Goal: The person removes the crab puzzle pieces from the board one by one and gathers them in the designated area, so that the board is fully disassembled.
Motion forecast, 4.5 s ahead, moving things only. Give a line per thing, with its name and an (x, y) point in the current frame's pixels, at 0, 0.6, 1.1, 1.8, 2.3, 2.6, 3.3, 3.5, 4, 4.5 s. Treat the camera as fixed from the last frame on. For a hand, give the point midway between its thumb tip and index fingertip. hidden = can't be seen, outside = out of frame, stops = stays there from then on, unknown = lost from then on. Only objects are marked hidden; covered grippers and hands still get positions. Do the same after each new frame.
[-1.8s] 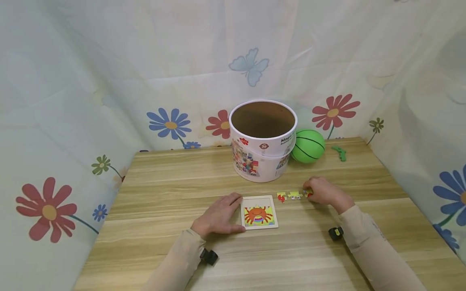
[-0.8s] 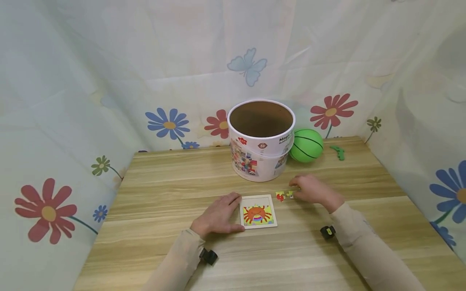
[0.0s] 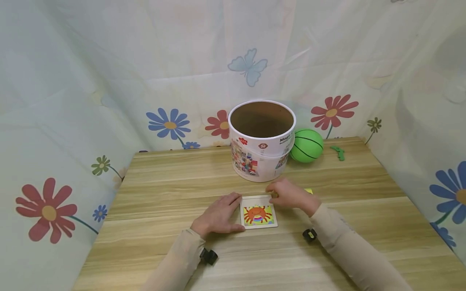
right hand: (263, 196) (255, 200) (248, 204) (245, 208) stops

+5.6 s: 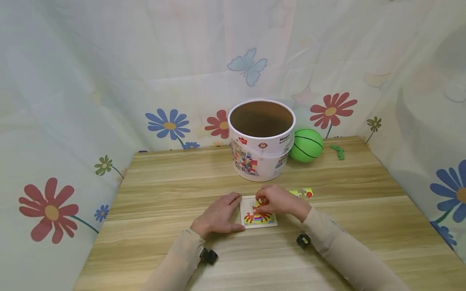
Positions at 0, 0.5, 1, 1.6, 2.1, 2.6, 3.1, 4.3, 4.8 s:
yellow puzzle piece with crab legs: (262, 201) (268, 200) (274, 200) (280, 200) (283, 203) (285, 204) (285, 207) stops
right hand: (251, 204) (258, 203) (263, 204) (268, 204) (273, 206) (275, 208) stops

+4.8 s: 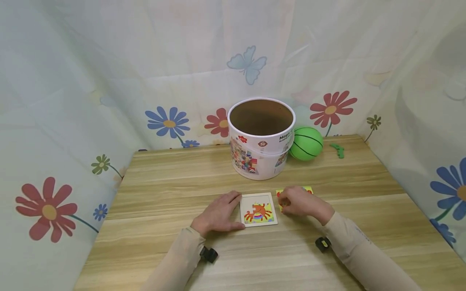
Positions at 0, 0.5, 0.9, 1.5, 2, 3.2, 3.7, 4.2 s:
right hand: (276, 206) (268, 203) (263, 203) (258, 204) (253, 206) (250, 209) stops

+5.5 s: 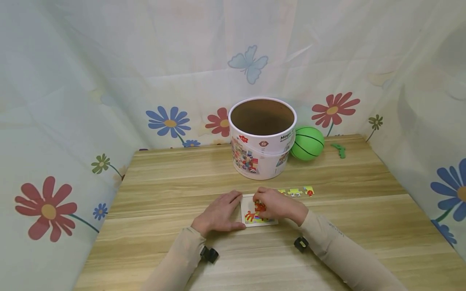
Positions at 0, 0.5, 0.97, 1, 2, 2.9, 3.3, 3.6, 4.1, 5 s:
orange crab body puzzle piece: (260, 206) (260, 205) (264, 202) (265, 202) (277, 199) (287, 200) (291, 202) (294, 203) (297, 205) (299, 207)
right hand: (250, 207) (251, 206) (256, 203) (256, 202) (269, 200) (280, 201) (283, 202) (285, 203) (288, 205) (292, 205)

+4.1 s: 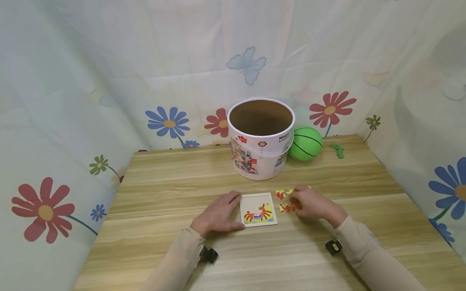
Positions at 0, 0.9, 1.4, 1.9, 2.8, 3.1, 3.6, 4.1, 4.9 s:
right hand: (287, 204) (291, 205) (290, 206) (290, 208) (282, 204) (278, 204) (271, 204) (264, 206) (259, 206)

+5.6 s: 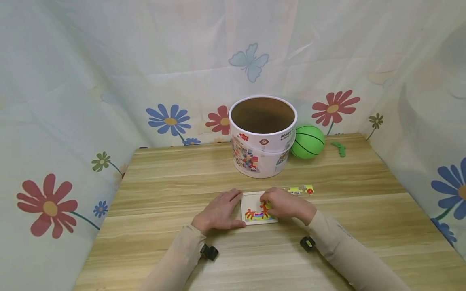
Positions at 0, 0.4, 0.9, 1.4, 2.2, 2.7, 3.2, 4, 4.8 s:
yellow puzzle piece with crab legs: (267, 205) (267, 205) (267, 204) (267, 204) (267, 204) (268, 203) (272, 200) (283, 197) (296, 198)
right hand: (257, 206) (257, 206) (258, 206) (258, 206) (257, 205) (257, 204) (262, 201) (273, 199) (285, 200)

